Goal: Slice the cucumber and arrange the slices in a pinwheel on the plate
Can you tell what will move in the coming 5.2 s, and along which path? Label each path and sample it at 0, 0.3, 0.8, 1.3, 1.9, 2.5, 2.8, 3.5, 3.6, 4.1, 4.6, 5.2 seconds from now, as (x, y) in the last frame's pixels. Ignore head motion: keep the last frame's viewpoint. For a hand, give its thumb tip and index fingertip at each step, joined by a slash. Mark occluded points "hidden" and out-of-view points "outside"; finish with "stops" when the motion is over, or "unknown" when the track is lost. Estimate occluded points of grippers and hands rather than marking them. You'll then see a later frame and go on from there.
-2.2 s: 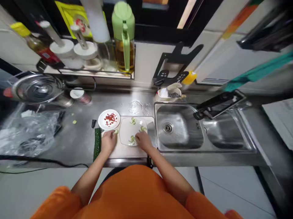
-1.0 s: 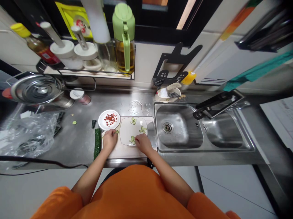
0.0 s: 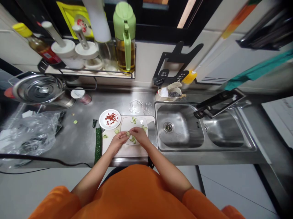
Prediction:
thin cucumber slice: (128, 133) (127, 132) (124, 129) stops
left hand: (129, 136)/(128, 133) (126, 133)/(124, 133) (122, 131)/(123, 131) (123, 134)/(124, 131) (125, 137)/(125, 130) (127, 138)/(125, 130) (126, 137)/(124, 130) (119, 132)/(120, 130) (122, 132)/(123, 129) (124, 131)/(125, 131) (123, 131)/(124, 129) (116, 133)/(116, 130)
right hand: (130, 132)/(129, 133) (129, 131)/(129, 131) (128, 127)/(127, 127) (128, 128)/(127, 129) (128, 132)/(127, 131) (129, 134)/(127, 129) (130, 134)/(127, 129) (131, 134)/(127, 130) (130, 134)/(126, 130) (130, 134)/(126, 130) (130, 133)/(126, 130) (133, 135)/(129, 131)

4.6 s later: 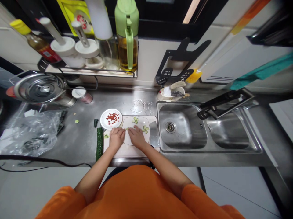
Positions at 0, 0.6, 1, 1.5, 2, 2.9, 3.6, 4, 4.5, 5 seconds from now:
thin cucumber slice: (118, 130) (118, 130) (119, 131) (127, 133) (129, 134) (126, 129) stops
left hand: (124, 131)/(125, 130) (117, 133)/(117, 130) (118, 133)/(117, 133) (127, 134)/(126, 133) (128, 133)/(128, 132) (124, 127)/(126, 125) (124, 127)/(126, 127) (124, 127)/(126, 127) (125, 127)/(126, 129) (106, 122)/(106, 119)
right hand: (132, 134)/(127, 130) (134, 136)/(131, 131) (132, 135)/(129, 131) (128, 134)/(127, 135) (130, 134)/(128, 136) (130, 130)/(128, 131) (130, 130)/(128, 130) (130, 129)/(128, 130) (129, 130)/(127, 132) (134, 136)/(132, 137)

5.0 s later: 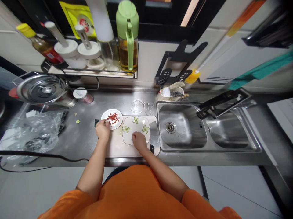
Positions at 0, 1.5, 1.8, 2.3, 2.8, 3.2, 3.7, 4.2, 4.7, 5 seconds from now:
small red chili piece: hidden (116, 125) (125, 130) stops
small red chili piece: hidden hidden hidden hidden hidden hidden hidden hidden (112, 121) (133, 121)
left hand: (107, 122)/(106, 120) (115, 125)/(115, 125) (124, 130)/(125, 131) (125, 130)/(125, 133) (125, 130)/(125, 132) (124, 130)/(124, 131) (113, 125)/(113, 124) (107, 120)/(106, 119) (110, 121)/(110, 120) (131, 121)/(133, 120)
right hand: (135, 136)/(132, 137) (135, 135)/(133, 136) (133, 132)/(131, 132) (130, 133)/(127, 130) (129, 133)/(126, 130) (130, 133)/(126, 130) (133, 133)/(130, 130) (135, 134)/(132, 132) (137, 133)/(135, 131) (139, 128)/(137, 125)

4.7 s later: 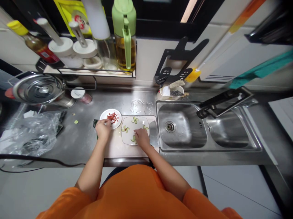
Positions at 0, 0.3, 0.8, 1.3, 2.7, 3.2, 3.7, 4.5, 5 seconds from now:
small red chili piece: (111, 121) (132, 121) (136, 121) stops
small red chili piece: hidden hidden hidden hidden hidden hidden (120, 124) (144, 129) (145, 129)
left hand: (109, 121)/(109, 120) (130, 121)/(132, 120) (134, 120)/(135, 121) (133, 120)/(134, 121) (109, 121)/(109, 120) (107, 120)/(107, 118) (118, 125)/(119, 125) (143, 130)/(144, 131) (144, 129)/(144, 130)
right hand: (136, 133)/(134, 131) (139, 128)/(136, 125) (138, 125)/(136, 119) (138, 125)/(136, 120) (140, 130)/(137, 126) (139, 132)/(136, 128) (142, 135)/(139, 132) (147, 132)/(145, 131) (147, 131)/(146, 131)

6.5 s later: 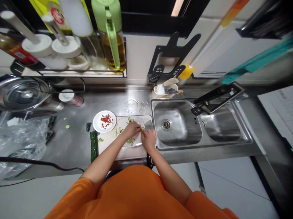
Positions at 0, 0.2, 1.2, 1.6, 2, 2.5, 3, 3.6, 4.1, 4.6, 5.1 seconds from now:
small red chili piece: hidden hidden hidden hidden hidden hidden (107, 121) (127, 133) (129, 135) (131, 139) (131, 139)
left hand: (140, 128)/(141, 129) (140, 129)/(141, 130) (130, 128)/(131, 127) (106, 121)/(106, 121) (108, 116)/(108, 118) (108, 117)/(108, 119) (107, 119)/(108, 120) (127, 133)/(127, 135) (128, 135)/(128, 135) (129, 141)/(131, 141) (129, 141)/(130, 142)
right hand: (142, 132)/(141, 131) (142, 133)/(141, 131) (145, 133)/(142, 131) (144, 133)/(142, 131) (145, 134)/(143, 132) (144, 133)/(142, 132) (142, 133)/(140, 132) (129, 133)/(128, 134) (131, 134)/(130, 135) (133, 139)/(132, 141) (133, 139)/(132, 141)

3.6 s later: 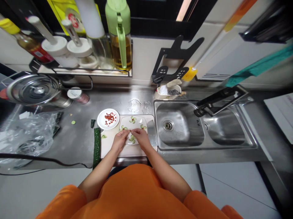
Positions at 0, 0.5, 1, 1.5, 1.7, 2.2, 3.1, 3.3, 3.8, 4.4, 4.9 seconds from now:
small red chili piece: (130, 131) (132, 132) (133, 138) stops
left hand: (130, 130)/(129, 133) (131, 133)/(131, 133) (131, 139)/(133, 139) (131, 139)/(132, 140) (131, 140)/(132, 139) (131, 140)/(132, 140) (130, 139)/(131, 139) (129, 139)/(130, 139) (128, 139)/(130, 139) (131, 140)/(132, 141) (131, 140)/(133, 139)
right hand: (132, 131)/(131, 132) (134, 132)/(133, 133) (135, 137)/(134, 139) stops

